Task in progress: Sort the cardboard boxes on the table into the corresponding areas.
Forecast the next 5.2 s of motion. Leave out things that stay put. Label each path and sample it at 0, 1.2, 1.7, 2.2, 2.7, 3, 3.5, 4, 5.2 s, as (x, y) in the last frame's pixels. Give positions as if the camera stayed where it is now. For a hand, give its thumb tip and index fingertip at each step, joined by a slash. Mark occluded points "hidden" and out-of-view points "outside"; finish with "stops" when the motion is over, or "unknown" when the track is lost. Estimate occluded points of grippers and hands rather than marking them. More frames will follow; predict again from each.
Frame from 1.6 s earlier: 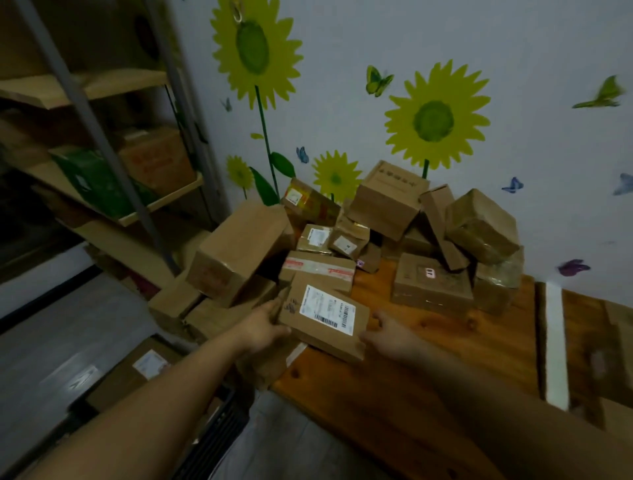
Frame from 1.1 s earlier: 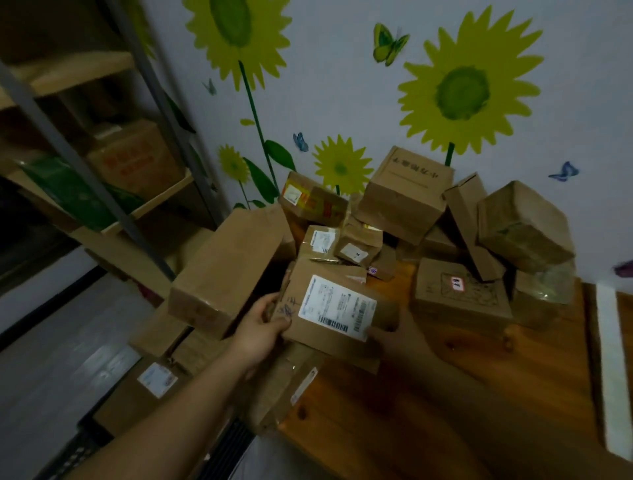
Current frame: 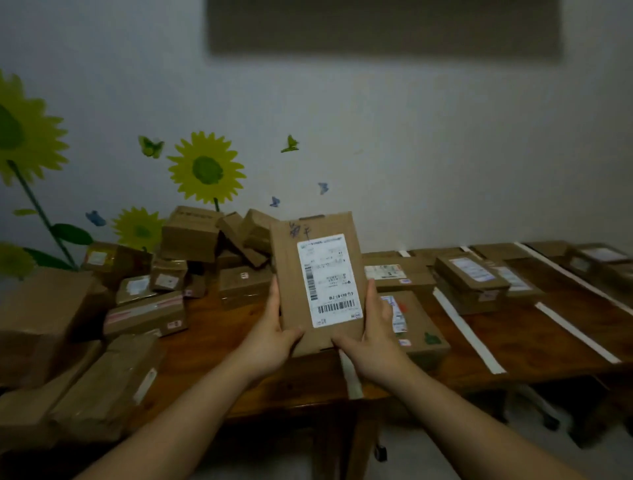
flat cardboard box with white barcode label: (318, 283) (468, 329) (453, 333) (455, 328) stops
long taped box with yellowish label: (109, 386) (109, 386) (109, 386) (109, 386) (109, 386) (125, 375) (132, 387) (183, 353) (326, 254)
left hand: (303, 325)/(277, 267) (415, 355)/(412, 328) (415, 351)/(398, 322) (288, 350)/(263, 321) (123, 409)/(90, 395) (105, 389)/(85, 399) (105, 398)/(102, 405) (140, 355)/(126, 353) (277, 276)/(259, 243)
right hand: (328, 331)/(372, 269) (490, 354)/(487, 324) (469, 352)/(459, 335) (340, 324)/(337, 312) (204, 348)/(210, 330) (155, 341)/(158, 330) (153, 353)/(150, 337) (206, 317)/(227, 321) (380, 261)/(388, 238)

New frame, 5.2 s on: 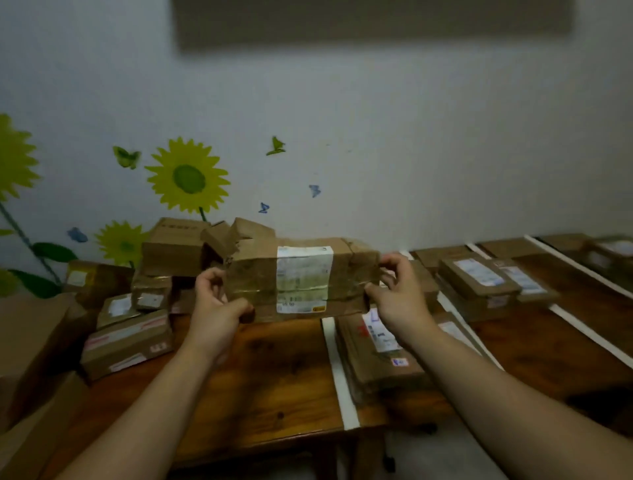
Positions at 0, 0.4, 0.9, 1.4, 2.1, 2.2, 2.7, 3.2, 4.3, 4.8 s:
long taped box with yellowish label: (302, 279) (417, 334) (597, 365) (553, 346) (535, 357) (536, 361) (528, 360) (540, 377) stops
large cardboard box with red markings: (35, 351) (35, 351) (35, 351) (35, 351) (35, 351) (35, 351) (35, 351) (35, 351) (35, 351) (51, 361)
left hand: (247, 306)/(224, 270) (373, 328)/(358, 299) (580, 367)/(539, 337) (546, 343)/(524, 334) (542, 348)/(502, 337) (558, 355)/(514, 345) (555, 363)/(536, 336) (503, 324)/(477, 297) (30, 375)/outside outside
right hand: (365, 285)/(372, 259) (466, 358)/(486, 310) outside (620, 337)/(615, 329) (591, 356)/(576, 331) (587, 353)/(572, 338) (587, 372)/(567, 333) (538, 335)/(518, 314) (149, 334)/(155, 317) (33, 350)/(47, 354)

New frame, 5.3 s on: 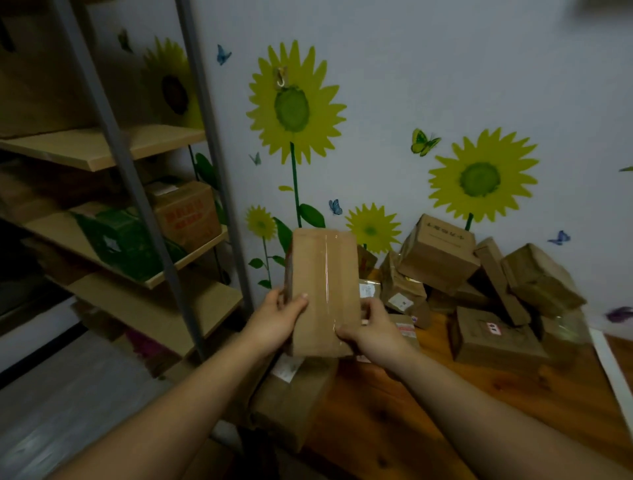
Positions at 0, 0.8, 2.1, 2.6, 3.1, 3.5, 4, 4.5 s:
large cardboard box with red markings: (324, 292) outside hidden hidden hidden hidden hidden hidden
left hand: (306, 291)/(295, 289) outside/(501, 353) unknown
right hand: (333, 329)/(351, 305) outside unknown

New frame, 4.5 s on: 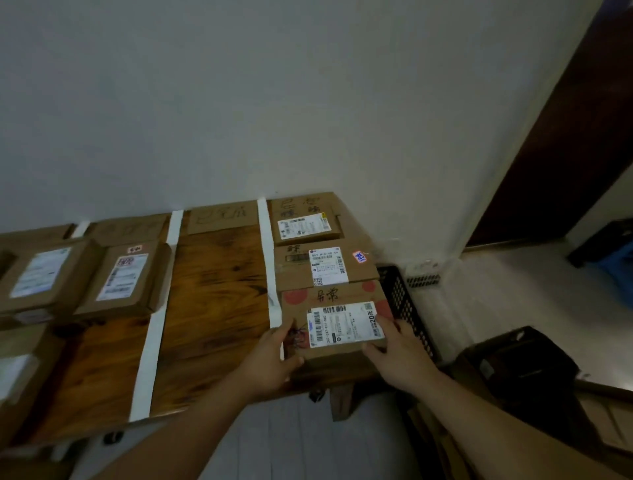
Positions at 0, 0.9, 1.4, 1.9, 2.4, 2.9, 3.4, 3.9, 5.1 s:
large cardboard box with red markings: (336, 325) hidden hidden hidden hidden hidden hidden hidden outside
left hand: (302, 357)/(290, 314) outside outside outside outside outside outside outside outside
right hand: (361, 341)/(373, 311) outside outside outside outside outside outside outside outside

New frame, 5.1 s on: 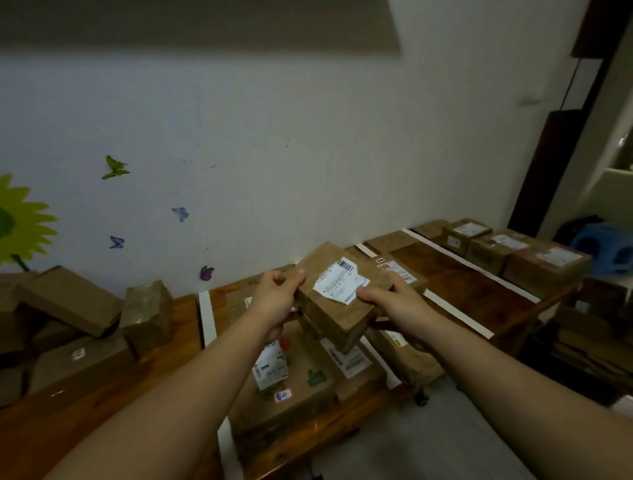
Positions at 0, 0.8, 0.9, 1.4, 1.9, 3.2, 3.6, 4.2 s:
small taped box with torn white label: (341, 293) (359, 278) (358, 285) (335, 335) stops
flat cardboard mailer box with white label: (71, 300) (71, 300) (71, 300) (71, 300) (71, 300) (47, 287) (65, 292) outside
left hand: (302, 270)/(294, 278) (327, 263)/(320, 255) (318, 286)/(310, 277) (308, 385)/(280, 353) (294, 370)/(266, 344) outside outside outside
right hand: (354, 290)/(364, 273) (374, 269)/(375, 265) (374, 277)/(374, 270) (348, 329)/(350, 317) (321, 333)/(320, 322) (30, 322)/(57, 293) (61, 316)/(73, 291) outside

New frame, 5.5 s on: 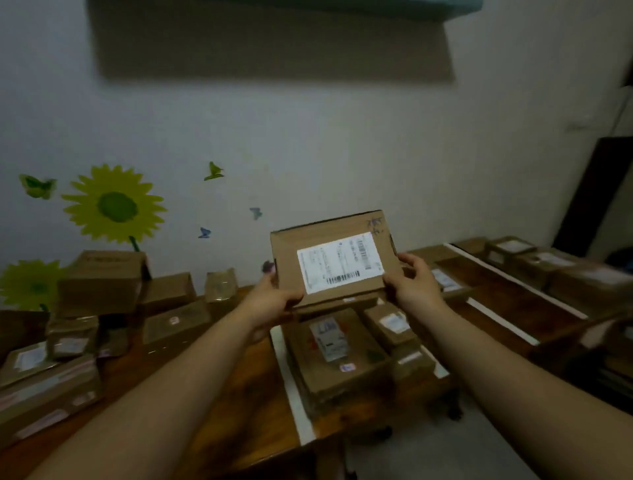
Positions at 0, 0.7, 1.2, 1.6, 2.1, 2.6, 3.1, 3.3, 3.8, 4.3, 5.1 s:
flat cardboard mailer box with white label: (334, 257) (484, 297) (498, 261) (511, 298) (508, 322) (513, 320) hidden hidden hidden hidden hidden
small crumpled tape-wrapped box: (222, 291) (222, 291) (222, 291) (222, 291) (222, 291) (222, 291) (222, 291) (222, 291) (222, 291) (227, 291) (232, 249)
left hand: (302, 291)/(290, 273) (455, 283)/(435, 274) (493, 278)/(484, 258) (535, 325)/(503, 302) (516, 354)/(501, 333) (492, 317)/(468, 300) (362, 321)/(327, 309) (292, 330)/(255, 317) (197, 306)/(178, 300) (220, 283)/(222, 282) (220, 243)/(208, 245)
right hand: (383, 270)/(397, 249) (524, 299)/(539, 290) (505, 273)/(510, 250) (524, 315)/(506, 295) (534, 346)/(513, 329) (508, 321)/(489, 306) (400, 299)/(383, 284) (344, 306)/(330, 291) (239, 293)/(238, 283) (233, 293)/(238, 292) (243, 243)/(243, 231)

